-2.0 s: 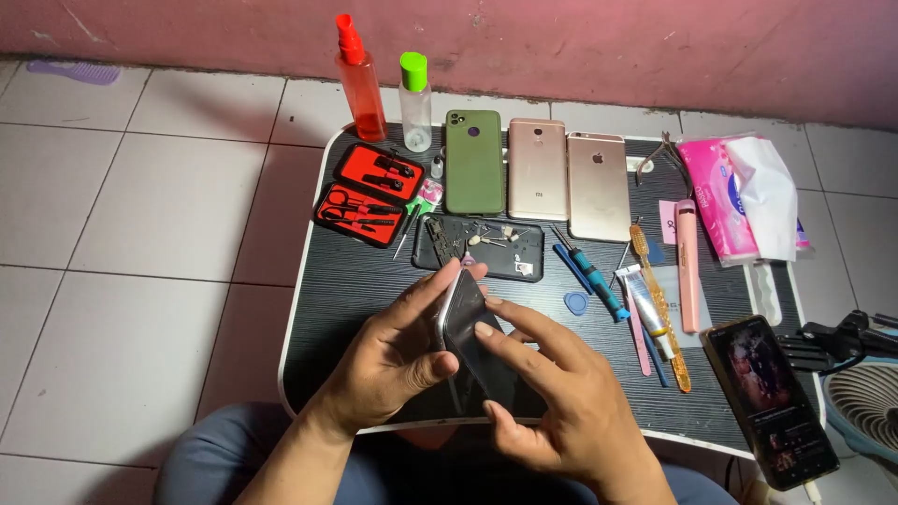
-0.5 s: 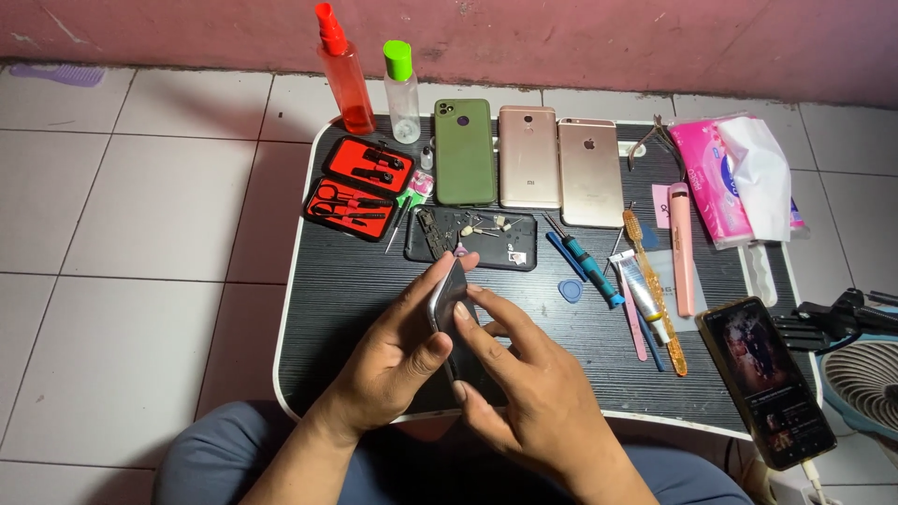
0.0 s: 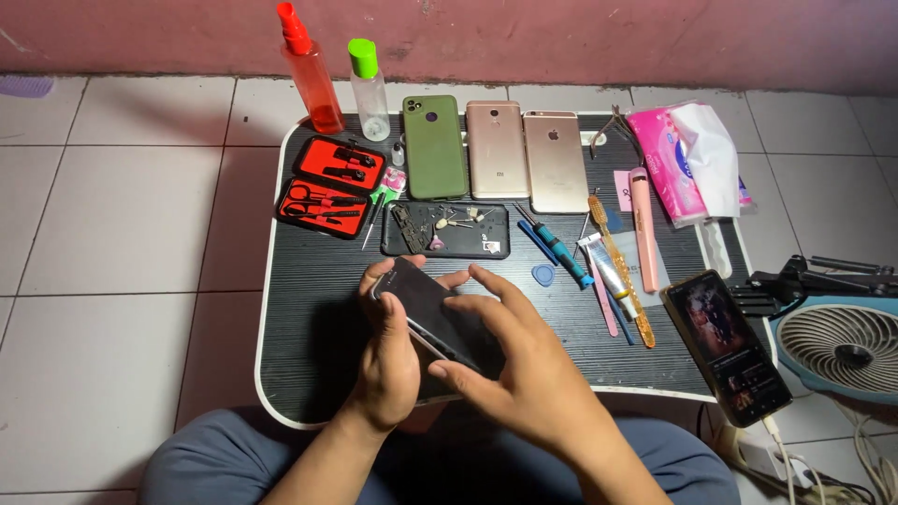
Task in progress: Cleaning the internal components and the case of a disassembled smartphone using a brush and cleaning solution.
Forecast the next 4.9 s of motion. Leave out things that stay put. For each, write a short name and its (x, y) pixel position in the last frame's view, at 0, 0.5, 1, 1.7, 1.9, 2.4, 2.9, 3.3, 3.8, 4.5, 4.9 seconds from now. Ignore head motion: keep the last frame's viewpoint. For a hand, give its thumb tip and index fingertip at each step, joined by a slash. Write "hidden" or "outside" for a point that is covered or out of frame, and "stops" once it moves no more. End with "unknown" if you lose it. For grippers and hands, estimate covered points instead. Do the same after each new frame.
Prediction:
silver smartphone with black screen: (442, 320) (468, 322) (479, 315) (482, 315) (483, 313) (478, 313) (474, 309) stops
orange toothbrush: (622, 269) (622, 269) (622, 269) (614, 257) (619, 263) (567, 280) (491, 338) (478, 340) (486, 335) (478, 330) (533, 332)
left hand: (386, 301)/(401, 266) (461, 370)/(467, 281) (459, 346)/(472, 267) (454, 333)/(454, 273) (456, 339)/(451, 280) (451, 344)/(445, 283) (451, 341)/(442, 282) stops
right hand: (436, 372)/(448, 305) (498, 367)/(481, 314) (482, 343)/(473, 279) (622, 283)/(632, 272) (631, 279)/(636, 269) (576, 320)/(578, 282) (497, 373)/(498, 328) (491, 384)/(482, 334) (490, 364)/(493, 323) (481, 394)/(473, 333) (532, 369)/(539, 329)

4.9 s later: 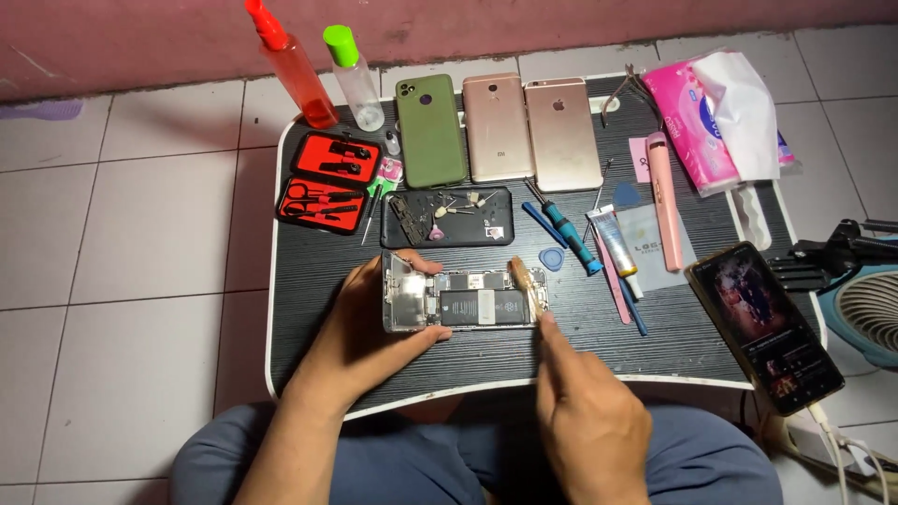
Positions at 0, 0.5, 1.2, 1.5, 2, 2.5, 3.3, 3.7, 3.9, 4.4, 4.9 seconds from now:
silver smartphone with black screen: (467, 299) (469, 302) (466, 306) (467, 304) (465, 313) (472, 316) (478, 319) (473, 319) (487, 308) (408, 334) (400, 357)
orange toothbrush: (540, 320) (558, 325) (566, 357) (526, 380) (494, 360) (601, 296) (519, 288) (501, 310) (524, 295) (490, 320) (459, 319)
left hand: (445, 335)/(430, 277) (441, 340)/(430, 283) (443, 340)/(431, 286) (442, 338)/(429, 283) (436, 354)/(421, 287) (440, 350)/(430, 261) (446, 351)/(447, 261) (441, 363)/(437, 256) (449, 341)/(403, 230) (421, 352)/(409, 253) (434, 398)/(444, 318)
right hand: (540, 359)/(547, 317) (558, 367)/(563, 321) (571, 401)/(570, 356) (541, 416)/(530, 372) (514, 398)/(500, 354) (617, 322)/(617, 345) (500, 368)/(536, 290) (495, 354)/(531, 335) (505, 346)/(513, 286) (474, 380)/(480, 303) (521, 355)/(488, 314)

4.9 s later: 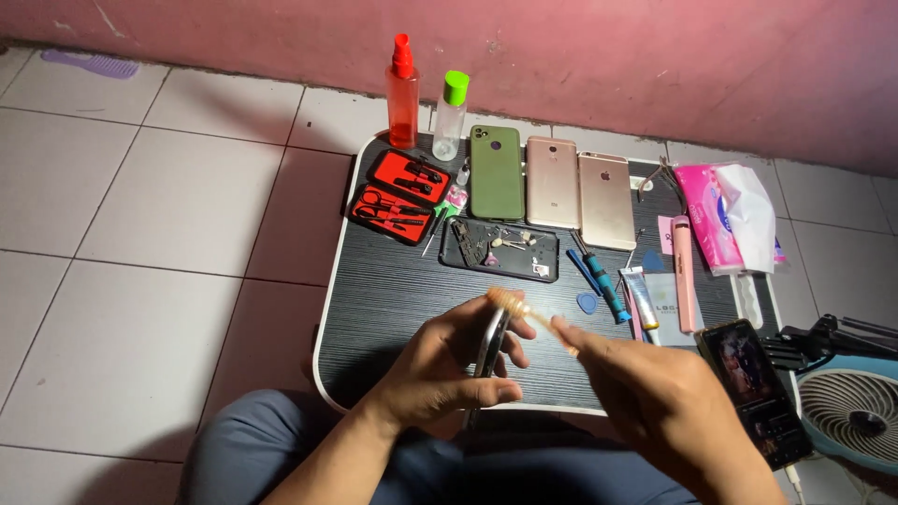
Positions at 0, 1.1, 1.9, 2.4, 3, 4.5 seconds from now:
silver smartphone with black screen: (485, 358) (461, 336) (449, 343) (443, 361) (446, 327) (489, 322)
orange toothbrush: (558, 331) (487, 412) (509, 443) (554, 302) (683, 270) (669, 241)
left hand: (519, 396)/(525, 331) (401, 275)/(491, 272) (435, 273)/(483, 291) (450, 288)/(476, 304) (436, 285)/(452, 263) (444, 301)/(462, 254)
right hand: (587, 373)/(565, 334) (530, 429)/(497, 403) (532, 445)/(510, 421) (568, 331)/(552, 298) (689, 290)/(690, 271) (479, 372)/(495, 309)

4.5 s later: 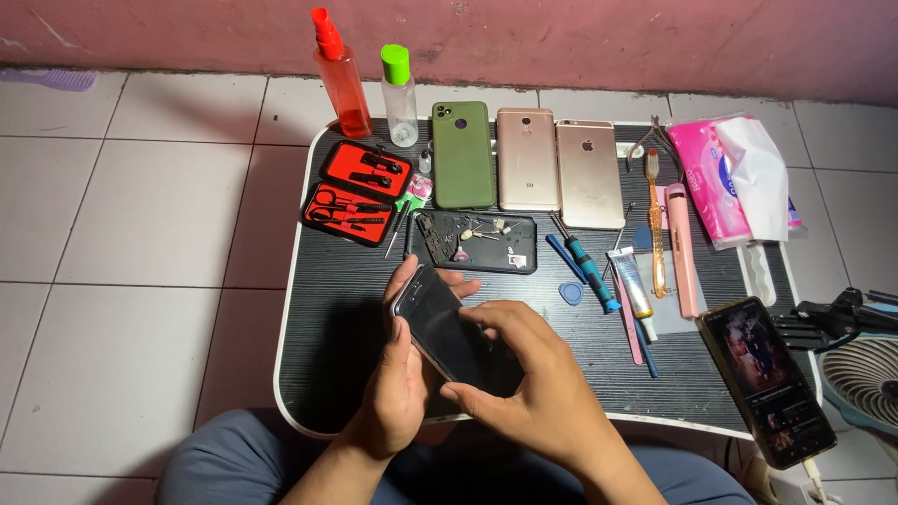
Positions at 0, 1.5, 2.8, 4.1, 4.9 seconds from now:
silver smartphone with black screen: (452, 334) (438, 337) (466, 351) (456, 345) (429, 344)
left hand: (392, 319)/(418, 258) (380, 296)/(416, 252) (328, 294)/(452, 262) (309, 303)/(434, 256) (368, 352)/(409, 263)
right hand: (445, 391)/(460, 317) (446, 428)/(452, 331) (540, 387)/(515, 330) (506, 414)/(501, 353) (458, 402)/(440, 356)

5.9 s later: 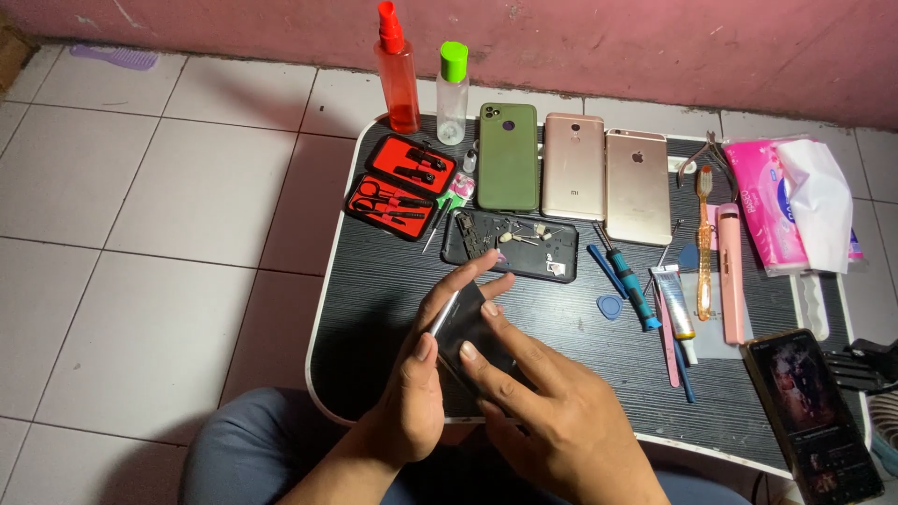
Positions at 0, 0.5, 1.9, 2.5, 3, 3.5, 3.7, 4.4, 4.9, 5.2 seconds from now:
silver smartphone with black screen: (470, 344) (473, 336) (511, 349) (521, 310) (509, 341) (513, 347) (519, 338) (519, 351) (538, 352) (538, 352)
left hand: (422, 339)/(494, 264) (421, 319)/(442, 253) (506, 358)/(485, 349) (447, 300)/(470, 283) (517, 352)/(484, 328) (521, 353)/(511, 344) (505, 339)/(504, 311) (526, 363)/(530, 339) (530, 372)/(537, 338) (525, 367)/(538, 341)
right hand: (492, 402)/(467, 357) (477, 394)/(493, 322) (550, 365)/(538, 345) (496, 360)/(500, 350) (546, 361)/(545, 338) (545, 361)/(540, 348) (556, 352)/(552, 338) (537, 362)/(538, 343) (564, 357)/(554, 333) (563, 354)/(556, 342)

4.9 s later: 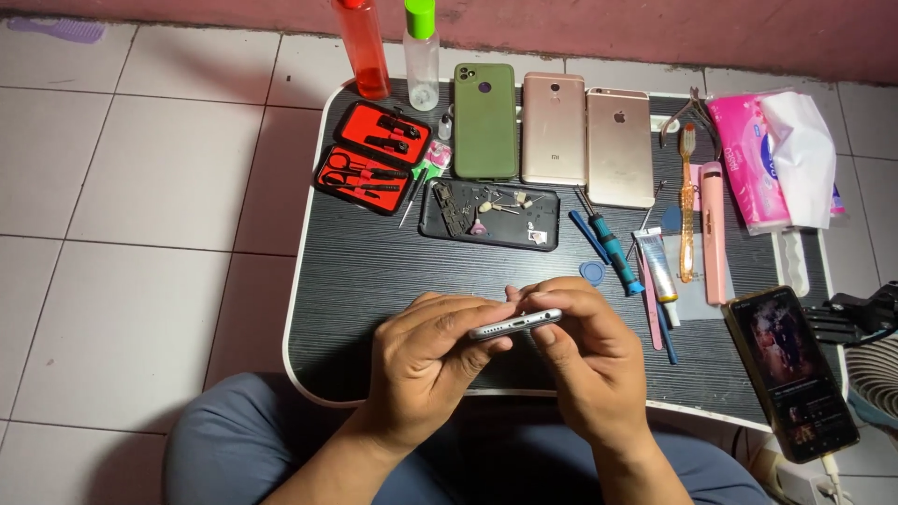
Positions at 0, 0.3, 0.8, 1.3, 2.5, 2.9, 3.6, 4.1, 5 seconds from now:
silver smartphone with black screen: (515, 324) (515, 324) (501, 325) (427, 297) (391, 293) (369, 285) (290, 260) (279, 253) (288, 260)
left hand: (506, 346)/(513, 310) (500, 341)/(515, 313) (487, 347)/(496, 316) (402, 248)/(422, 236) (344, 228)/(383, 228) (321, 219)/(350, 219) (219, 196)/(249, 206) (210, 188)/(242, 195) (236, 200)/(255, 203)
right hand: (542, 328)/(532, 304) (541, 325)/(533, 313) (528, 331)/(521, 314) (625, 255)/(625, 240) (743, 251)/(739, 235) (681, 269)/(692, 256) (617, 261)/(622, 246) (444, 261)/(443, 259) (386, 266)/(394, 265)

